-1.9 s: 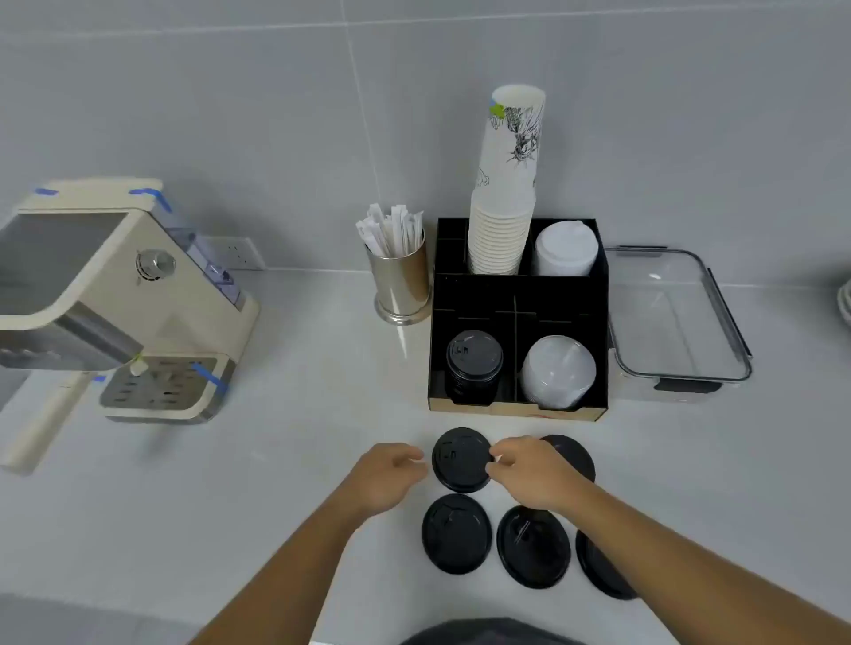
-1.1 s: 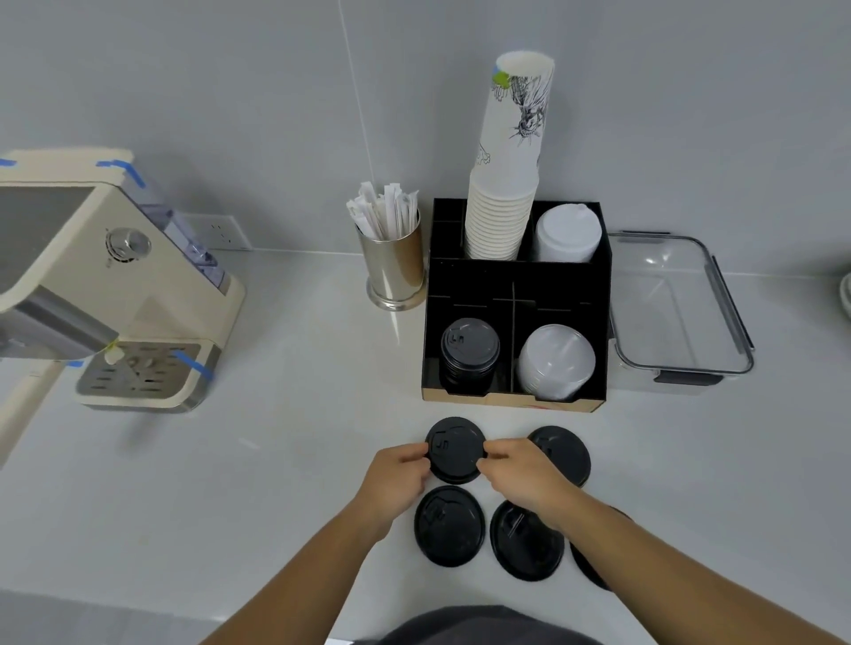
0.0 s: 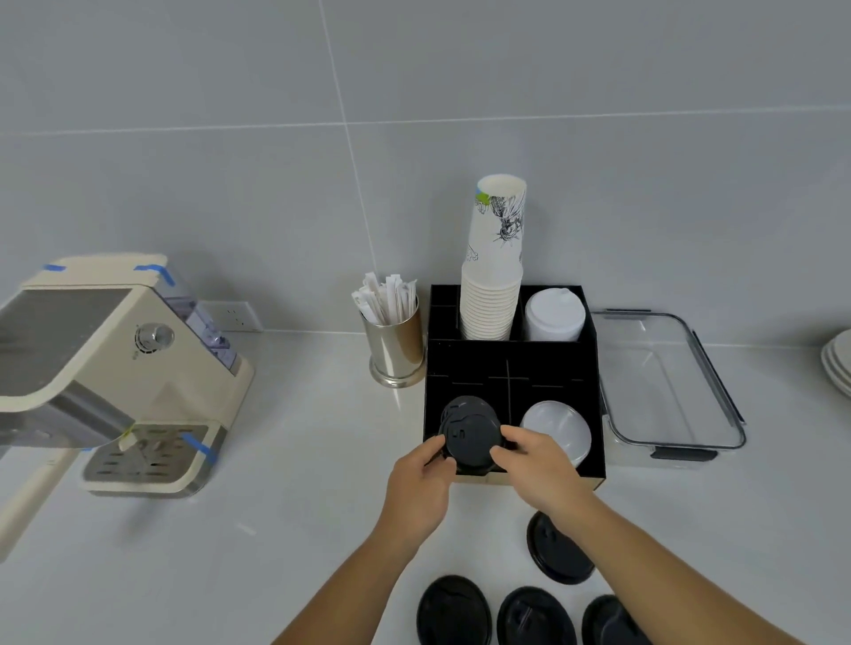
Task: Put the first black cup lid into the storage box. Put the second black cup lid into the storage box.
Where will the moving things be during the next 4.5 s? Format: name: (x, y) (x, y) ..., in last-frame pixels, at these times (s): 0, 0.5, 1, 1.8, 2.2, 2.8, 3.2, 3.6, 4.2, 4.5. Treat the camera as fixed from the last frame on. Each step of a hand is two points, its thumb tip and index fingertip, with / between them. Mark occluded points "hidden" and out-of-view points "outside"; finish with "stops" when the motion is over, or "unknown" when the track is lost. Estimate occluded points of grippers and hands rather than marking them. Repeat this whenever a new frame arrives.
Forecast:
black cup lid: (472, 438) (468, 414) stops
black cup lid: (453, 614) (453, 614) (453, 614) (453, 614) (453, 614) (453, 614) (458, 613) (455, 595) (460, 499) (473, 455)
left hand: (449, 458)/(452, 428) (453, 438)/(472, 413) (446, 443)/(459, 412) (439, 465)/(450, 461) (413, 545)/(408, 531) outside outside/(451, 644) (425, 633)/(437, 600) (427, 510)/(440, 496) (440, 464)/(466, 479)
right hand: (492, 449)/(482, 440) (489, 430)/(477, 413) (481, 432)/(481, 412) (499, 435)/(491, 429) (495, 519)/(497, 525) (471, 582)/(480, 600) (475, 592)/(485, 607) (475, 575)/(469, 592) (462, 496)/(465, 485) (465, 463)/(482, 415)

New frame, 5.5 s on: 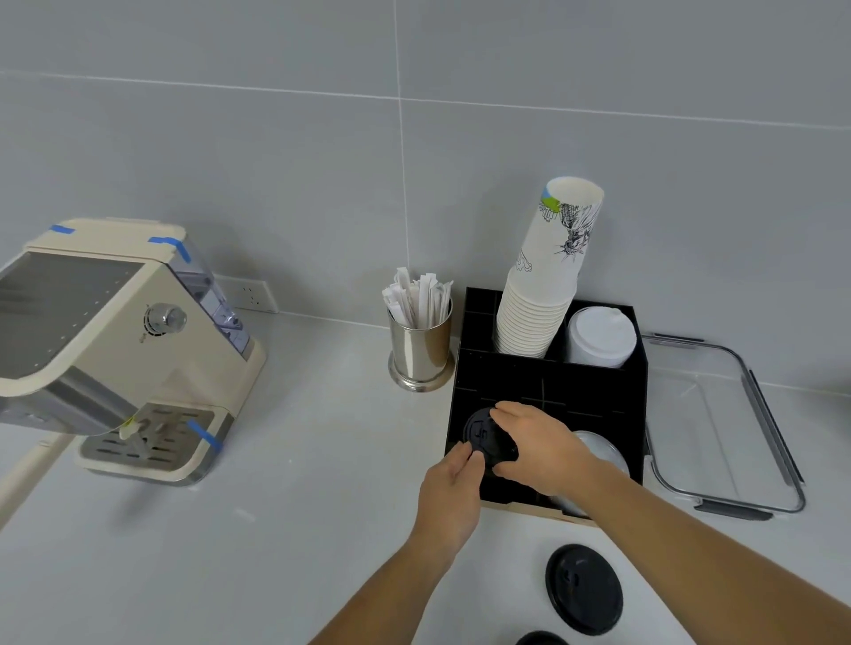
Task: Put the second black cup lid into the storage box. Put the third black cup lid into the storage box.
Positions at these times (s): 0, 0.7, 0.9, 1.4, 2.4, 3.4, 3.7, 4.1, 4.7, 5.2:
black cup lid: (543, 640) (543, 640) (543, 640) (543, 640) (543, 640) (528, 638) (527, 594) (512, 504) (492, 435) (493, 438)
left hand: (478, 455)/(496, 446) (479, 464)/(477, 442) (481, 460)/(477, 445) (472, 493)/(476, 487) (513, 643)/outside (505, 644)/(533, 634) (502, 604)/(535, 596) (492, 528)/(508, 505) (465, 455)/(477, 428) (472, 460)/(484, 431)
right hand: (490, 464)/(488, 418) (491, 467)/(492, 425) (493, 469)/(495, 427) (530, 479)/(537, 471) outside outside outside/(573, 617) (555, 532)/(550, 503) (523, 444)/(524, 420) (523, 451)/(526, 420)

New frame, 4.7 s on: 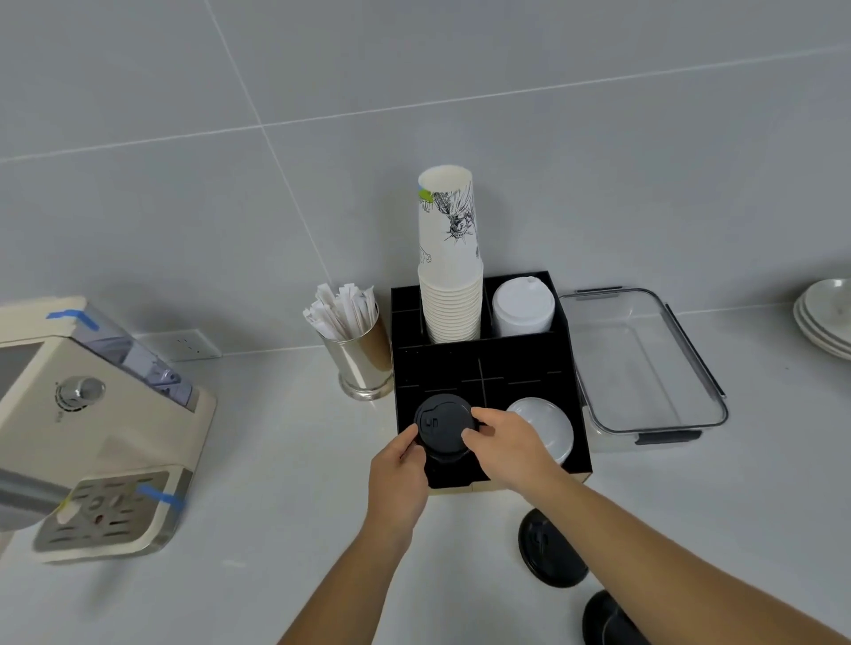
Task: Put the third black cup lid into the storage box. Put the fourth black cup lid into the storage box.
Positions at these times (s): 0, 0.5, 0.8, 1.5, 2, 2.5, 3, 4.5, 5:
black cup lid: (612, 624) (612, 624) (612, 624) (612, 624) (612, 624) (612, 624) (615, 637) (528, 518) (469, 452)
left hand: (414, 450)/(422, 422) (422, 453)/(431, 422) (424, 458)/(429, 421) (418, 467)/(426, 446) (478, 556)/(479, 537) (566, 642)/outside outside/(589, 622) (506, 532)/(497, 501) (449, 464)/(435, 442)
right hand: (465, 425)/(466, 402) (469, 432)/(470, 402) (467, 436)/(466, 406) (484, 450)/(482, 457) (584, 531)/(568, 528) (674, 623)/(656, 598) outside (559, 522)/(543, 490) (470, 486)/(474, 408)

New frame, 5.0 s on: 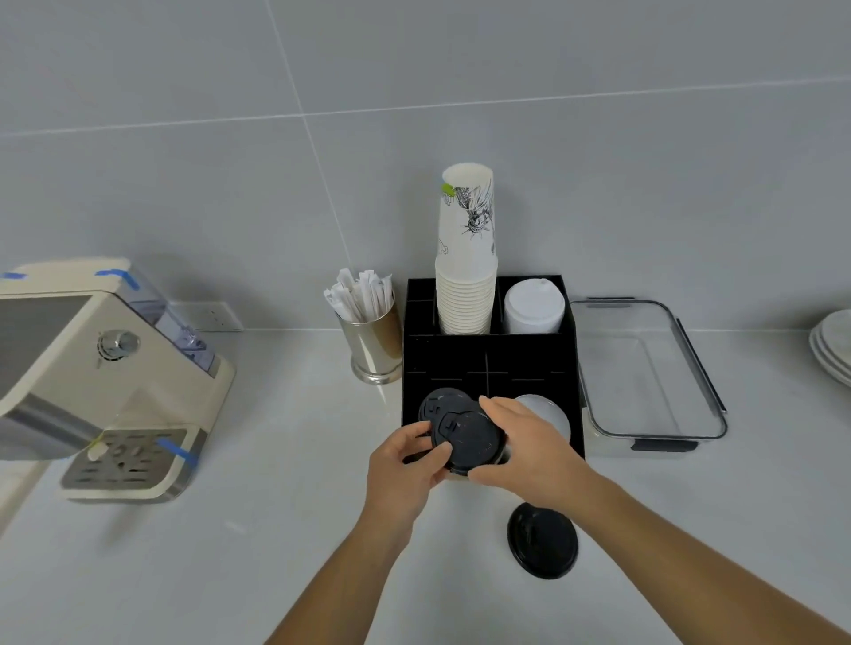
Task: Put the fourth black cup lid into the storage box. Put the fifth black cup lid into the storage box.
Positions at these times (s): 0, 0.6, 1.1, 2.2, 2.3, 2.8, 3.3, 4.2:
black cup lid: (467, 438) (446, 411) stops
black cup lid: (543, 539) (543, 539) (543, 539) (543, 539) (543, 539) (543, 539) (543, 538) (514, 524)
left hand: (447, 445)/(435, 424) (432, 422)/(423, 405) (432, 423)/(440, 404) (430, 469)/(425, 452) (431, 482)/(432, 468) (470, 537)/(472, 528) (512, 547)/(509, 556) (492, 542)/(498, 519)
right hand: (464, 466)/(476, 396) (439, 440)/(451, 372) (438, 431)/(449, 400) (475, 426)/(480, 390) (488, 433)/(491, 398) (580, 511)/(573, 491) (590, 561)/(590, 580) (551, 533)/(541, 514)

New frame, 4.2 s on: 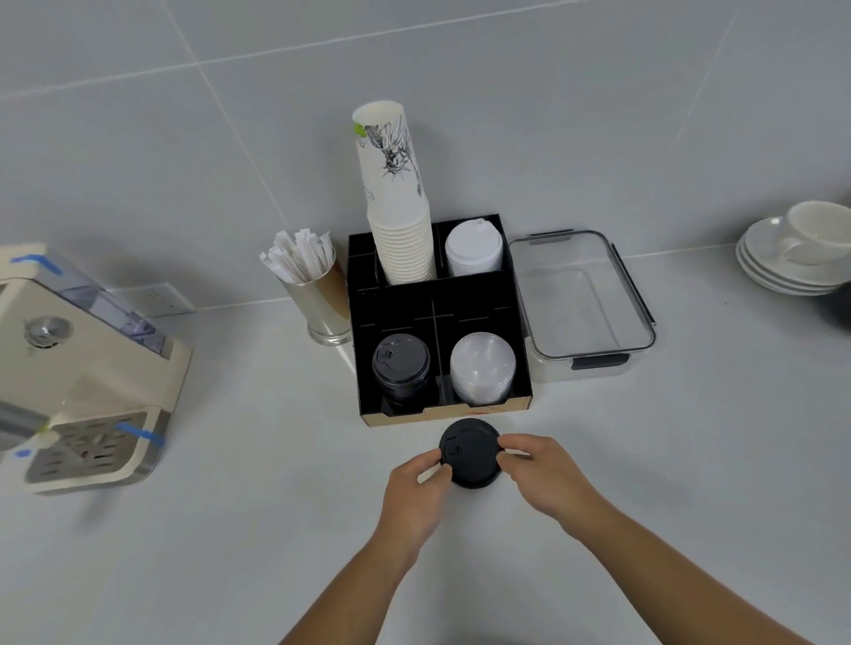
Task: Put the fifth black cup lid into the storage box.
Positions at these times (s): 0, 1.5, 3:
black cup lid: (471, 452) (402, 359) (402, 360)
left hand: (446, 467)/(452, 448) (395, 380)/(379, 347) (398, 373)/(375, 344)
right hand: (499, 452)/(491, 438) (406, 371)/(412, 343) (413, 361)/(420, 364)

